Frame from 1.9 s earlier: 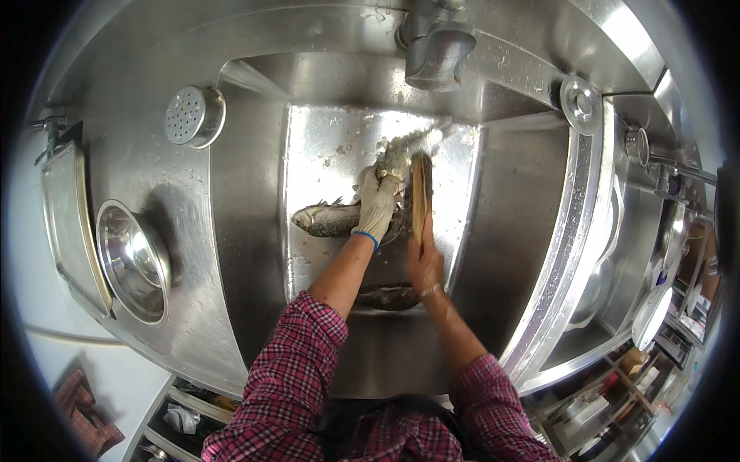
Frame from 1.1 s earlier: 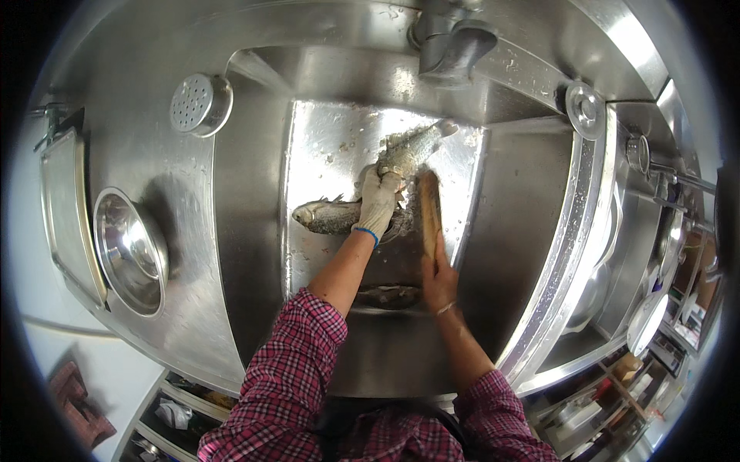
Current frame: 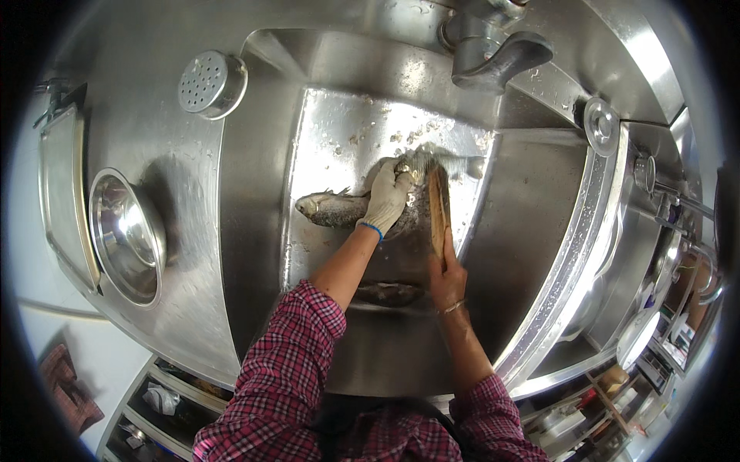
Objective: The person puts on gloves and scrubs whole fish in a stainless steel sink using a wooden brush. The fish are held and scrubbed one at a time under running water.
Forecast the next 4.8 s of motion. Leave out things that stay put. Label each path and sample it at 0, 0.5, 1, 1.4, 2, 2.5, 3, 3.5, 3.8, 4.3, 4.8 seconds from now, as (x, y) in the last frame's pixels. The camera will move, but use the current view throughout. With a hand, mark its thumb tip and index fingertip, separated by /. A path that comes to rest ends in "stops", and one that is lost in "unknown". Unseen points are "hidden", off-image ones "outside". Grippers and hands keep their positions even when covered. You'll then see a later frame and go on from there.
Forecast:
wooden scrub brush: (439, 213) (438, 192) (448, 184) (434, 182) (434, 179) (424, 170) (420, 176) (430, 177) (441, 192) (442, 197) (422, 207)
silvery whole fish: (424, 166) (423, 164) (427, 167) (420, 162) (441, 161) (435, 158) (437, 157) (439, 155) (430, 159) (411, 156) (396, 144)
left hand: (406, 172)/(402, 162) (406, 171)/(399, 160) (408, 174)/(404, 161) (412, 175)/(407, 166) (415, 170)/(407, 164) (403, 170)/(397, 158) (408, 170)/(408, 161) (412, 168)/(408, 164) (409, 167)/(406, 162) (397, 148)/(383, 133) (410, 159)/(406, 152)
right hand: (431, 248)/(450, 219) (429, 230)/(449, 201) (439, 222)/(454, 195) (435, 221)/(449, 194) (435, 214)/(447, 188) (424, 212)/(438, 186) (429, 212)/(443, 186) (432, 220)/(448, 194) (433, 229)/(445, 205) (435, 230)/(450, 210) (419, 245)/(430, 223)

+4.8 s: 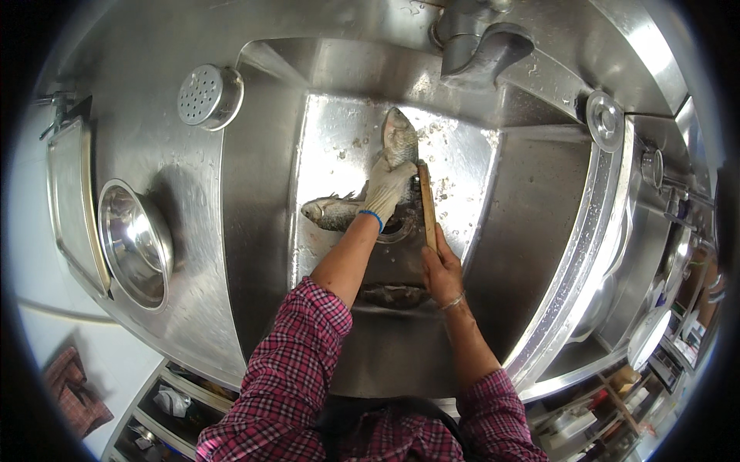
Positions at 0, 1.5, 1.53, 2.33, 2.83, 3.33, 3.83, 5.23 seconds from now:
wooden scrub brush: (427, 209) (421, 188) (424, 185) (456, 189) (452, 185) (441, 190) (433, 189) (409, 182)
silvery whole fish: (399, 147) (383, 150) (385, 152) (433, 168) (439, 172) (428, 200) (421, 198) (408, 199)
left hand: (414, 161)/(409, 155) (363, 186)/(359, 192) (361, 189)/(357, 193) (425, 186)/(408, 154) (433, 171)/(423, 153) (415, 186)/(408, 187) (414, 190)/(413, 192) (387, 207)/(380, 189)
right hand: (424, 248)/(436, 225) (437, 218)/(450, 217) (435, 220)/(448, 219) (444, 219)/(448, 229) (438, 212)/(444, 219) (428, 223)/(442, 229) (423, 225)/(436, 227) (407, 219)/(421, 219)

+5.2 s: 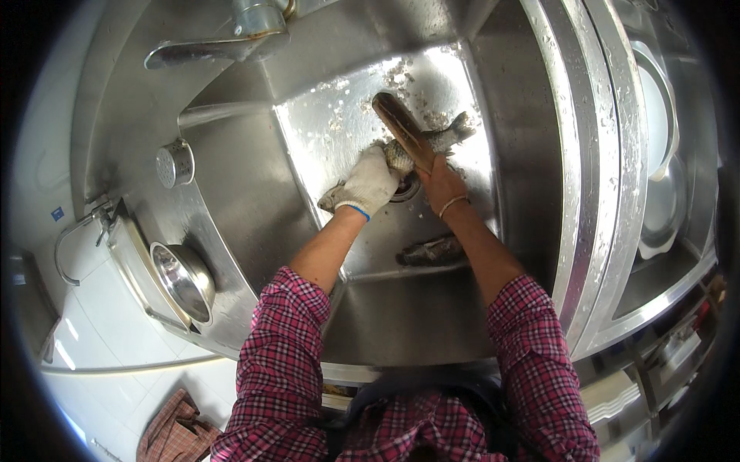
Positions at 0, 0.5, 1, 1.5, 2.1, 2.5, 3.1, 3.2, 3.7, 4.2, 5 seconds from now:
wooden scrub brush: (406, 135) (404, 138) (390, 144) (405, 153) (402, 180) (424, 190) (399, 228) (389, 235) (450, 211) (424, 124) (412, 114)
silvery whole fish: (408, 151) (405, 154) (406, 155) (397, 166) (376, 172) (375, 190) (341, 252) (344, 257) (388, 228) (404, 115) (402, 109)
left hand: (389, 168)/(378, 154) (379, 161)/(375, 154) (385, 183)/(387, 169) (386, 183)/(373, 162) (373, 196)/(367, 171) (377, 209)/(377, 200) (342, 272)/(339, 247) (343, 281)/(340, 255) (387, 240)/(388, 230) (400, 137)/(386, 114) (393, 123)/(373, 116)
right hand: (420, 171)/(436, 165) (419, 175)/(436, 167) (412, 180)/(429, 172) (410, 187)/(427, 189) (418, 226)/(432, 224) (436, 235)/(446, 241) (408, 277)/(429, 273) (400, 287)/(423, 282) (448, 248)/(463, 252) (434, 161)/(447, 130) (428, 144)/(437, 119)

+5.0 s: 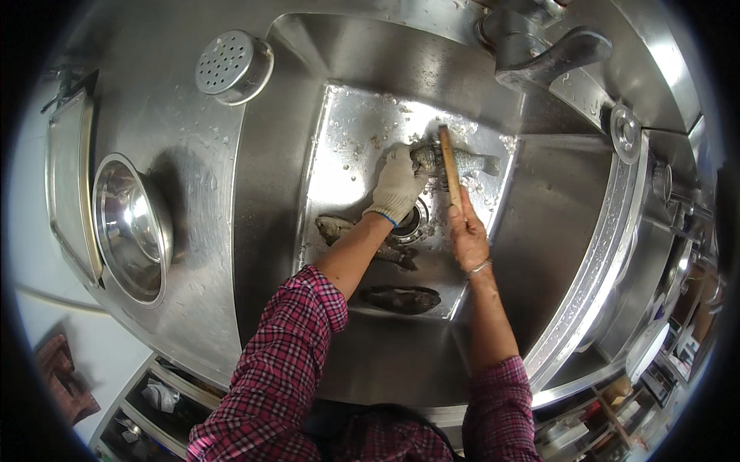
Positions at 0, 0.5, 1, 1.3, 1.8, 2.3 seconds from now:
wooden scrub brush: (450, 172) (471, 172) (447, 170) (447, 167) (457, 164) (436, 167)
silvery whole fish: (441, 162) (447, 157) stops

